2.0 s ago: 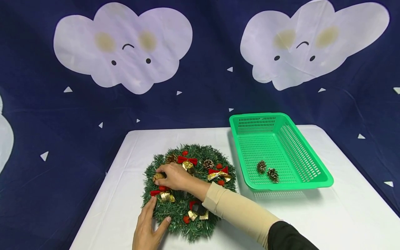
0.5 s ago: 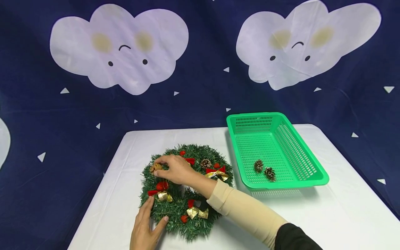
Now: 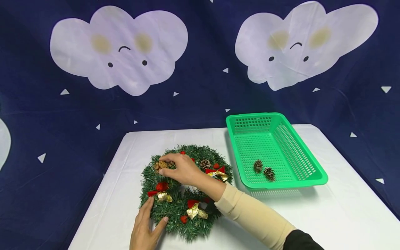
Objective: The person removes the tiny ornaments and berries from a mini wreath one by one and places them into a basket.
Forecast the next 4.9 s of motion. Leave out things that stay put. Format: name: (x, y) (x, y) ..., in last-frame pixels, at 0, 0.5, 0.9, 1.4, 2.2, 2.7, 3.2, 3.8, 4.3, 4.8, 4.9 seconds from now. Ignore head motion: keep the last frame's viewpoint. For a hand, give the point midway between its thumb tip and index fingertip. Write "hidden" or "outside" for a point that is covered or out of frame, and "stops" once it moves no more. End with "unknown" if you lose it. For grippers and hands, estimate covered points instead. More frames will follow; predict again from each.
small golden-brown pine cone: (161, 165) (174, 162) (187, 156) (203, 153) (225, 151) (236, 150) (250, 148) (254, 150) (253, 155) (252, 159) (251, 159)
right hand: (159, 166) (173, 162) (187, 157) (203, 153) (227, 151) (237, 149) (251, 147) (255, 149) (254, 154) (252, 158) (251, 158)

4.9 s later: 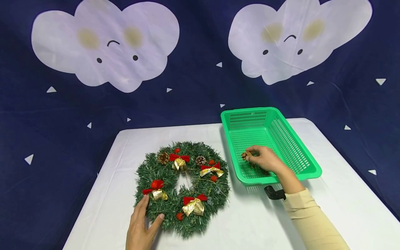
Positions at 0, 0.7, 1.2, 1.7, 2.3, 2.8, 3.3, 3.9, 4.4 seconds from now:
small golden-brown pine cone: (246, 156) (246, 170) stops
right hand: (247, 154) (247, 155) (246, 145) (226, 145) (205, 147) (199, 149) (197, 154) (198, 157) (199, 158)

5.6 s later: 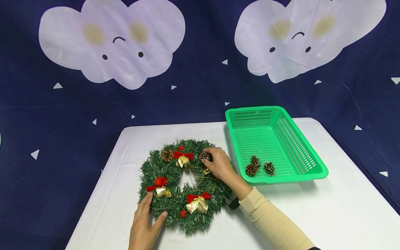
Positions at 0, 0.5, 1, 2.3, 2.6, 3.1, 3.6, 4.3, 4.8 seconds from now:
small white-tipped dark pine cone: (205, 157) (205, 153) (208, 152) (231, 147) (241, 147) (252, 146) (262, 148) (266, 151) (266, 151)
right hand: (203, 155) (203, 152) (207, 151) (231, 147) (241, 146) (253, 144) (262, 146) (266, 149) (267, 149)

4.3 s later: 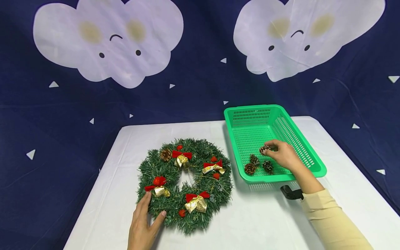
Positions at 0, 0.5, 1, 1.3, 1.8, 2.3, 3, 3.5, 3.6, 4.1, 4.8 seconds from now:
small white-tipped dark pine cone: (265, 150) (265, 150) (255, 152) stops
right hand: (265, 148) (266, 148) (267, 147) (263, 144) (239, 143) (224, 144) (202, 144) (190, 146) (188, 146) (179, 148) (169, 150)

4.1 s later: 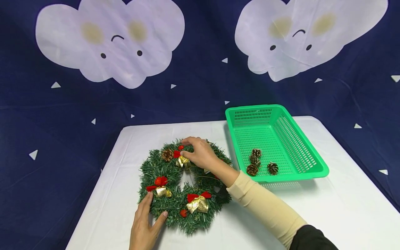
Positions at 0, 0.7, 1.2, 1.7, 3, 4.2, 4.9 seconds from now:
small golden-brown pine cone: (167, 155) (167, 155) (166, 153) (167, 152) (167, 152) (173, 145) (182, 145)
right hand: (181, 148) (170, 151) (167, 152) (164, 151) (164, 153) (169, 144) (180, 143)

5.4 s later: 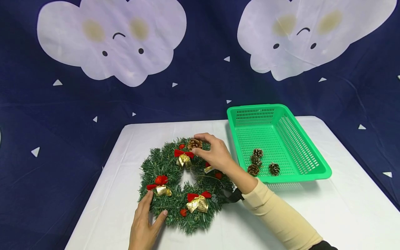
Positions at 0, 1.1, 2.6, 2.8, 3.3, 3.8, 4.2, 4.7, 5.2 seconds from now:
small golden-brown pine cone: (195, 144) (227, 147) (253, 145) (254, 145) (260, 147) (264, 149) (267, 151) (268, 158) (268, 158)
right hand: (193, 144) (226, 145) (252, 143) (254, 143) (259, 145) (263, 147) (265, 149) (267, 150) (269, 145)

